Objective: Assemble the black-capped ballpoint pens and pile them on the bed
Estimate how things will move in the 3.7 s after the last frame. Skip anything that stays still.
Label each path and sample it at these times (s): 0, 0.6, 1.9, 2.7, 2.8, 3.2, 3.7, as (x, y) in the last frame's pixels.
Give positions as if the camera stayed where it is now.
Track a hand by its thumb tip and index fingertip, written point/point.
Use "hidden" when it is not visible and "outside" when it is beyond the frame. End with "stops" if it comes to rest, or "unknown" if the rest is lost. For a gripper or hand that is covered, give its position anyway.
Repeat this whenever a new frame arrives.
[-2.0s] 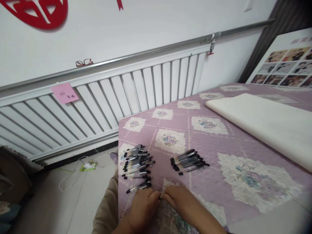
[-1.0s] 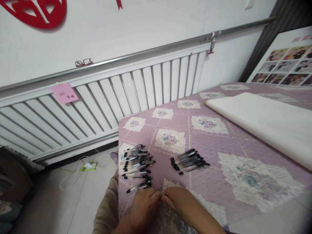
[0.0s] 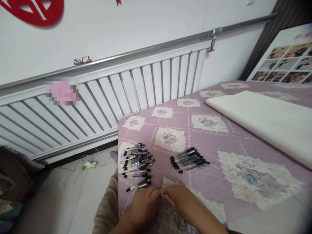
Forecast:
black ballpoint pen: (161, 194) (161, 194) (157, 187) (157, 197) (155, 197) (150, 199) (141, 212)
left hand: (157, 198)/(158, 197) (157, 198)/(159, 196) (154, 189)/(156, 194) (153, 199)/(154, 197) (151, 199)/(151, 200) (146, 202)/(150, 205) (136, 209)/(137, 208)
right hand: (164, 196)/(165, 200) (164, 197)/(161, 195) (159, 184)/(161, 189) (160, 200)/(158, 204) (158, 200)/(156, 202) (154, 201)/(152, 201) (139, 206)/(141, 221)

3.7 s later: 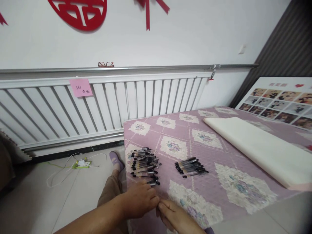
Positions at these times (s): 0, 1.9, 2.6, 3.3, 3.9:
black ballpoint pen: (157, 206) (155, 208) (152, 188) (152, 196) (152, 192)
right hand: (157, 200)/(156, 215) (158, 212)/(157, 211) (155, 192)/(152, 201) (150, 199)/(146, 208) (150, 195)/(147, 198)

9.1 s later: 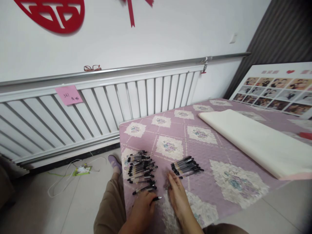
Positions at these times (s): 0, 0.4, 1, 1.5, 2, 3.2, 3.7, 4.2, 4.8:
black pen cap: (167, 186) (167, 181) (160, 178) stops
right hand: (169, 175)/(169, 171) (173, 179)/(171, 173) (165, 179)/(164, 174) (161, 191)/(160, 199) (161, 193)/(161, 200) (161, 192)/(161, 197) (161, 194)/(161, 194) (163, 196)/(163, 194) (165, 190)/(164, 185)

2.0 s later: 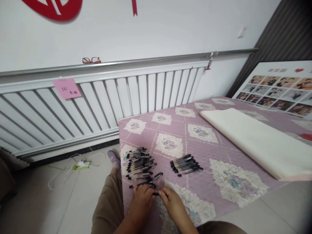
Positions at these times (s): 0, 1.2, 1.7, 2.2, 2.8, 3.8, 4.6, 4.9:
black ballpoint pen: (153, 194) (153, 193) (152, 193) (153, 192) (151, 192) (147, 189) (149, 187) hidden
black ballpoint pen: (190, 172) (190, 172) (190, 172) (190, 172) (190, 172) (190, 172) (188, 186) (169, 197)
left hand: (151, 195)/(155, 194) (150, 195)/(154, 193) (149, 195)/(154, 193) (150, 195)/(154, 193) (149, 195)/(152, 192) (149, 200)/(153, 200) (148, 198)/(152, 197) (149, 200)/(153, 195)
right hand: (159, 190)/(159, 197) (160, 190)/(159, 194) (160, 191)/(160, 192) (162, 194)/(161, 192) (164, 188)/(162, 183) (177, 183)/(175, 180) (181, 185)/(178, 181) (164, 200)/(159, 194)

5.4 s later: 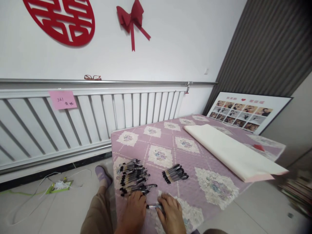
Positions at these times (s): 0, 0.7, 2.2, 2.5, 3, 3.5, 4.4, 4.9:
left hand: (142, 203)/(147, 200) (145, 204)/(149, 199) (149, 207)/(150, 208) (150, 211)/(150, 211) (151, 212)/(150, 212) (151, 209)/(150, 209) stops
right hand: (160, 208)/(157, 200) (160, 209)/(155, 204) (158, 207)/(157, 209) (156, 208)/(157, 211) (157, 208)/(157, 212) (158, 204)/(157, 211) (154, 206)/(154, 202) (152, 205)/(153, 209)

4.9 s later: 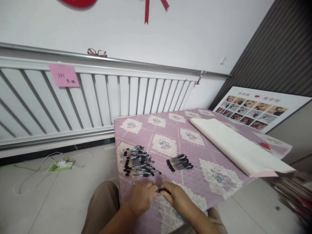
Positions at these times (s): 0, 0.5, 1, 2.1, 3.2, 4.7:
black ballpoint pen: (158, 190) (160, 193) (160, 192) (156, 184) stops
left hand: (156, 193)/(155, 193) (158, 194)/(156, 194) (157, 194)/(156, 194) (150, 186)/(155, 183) (152, 186)/(155, 187) (152, 186)/(155, 186)
right hand: (160, 190)/(160, 194) (160, 189)/(162, 199) (164, 194)/(168, 195) (165, 183)/(162, 185) (163, 184)/(161, 191) (162, 186)/(161, 185)

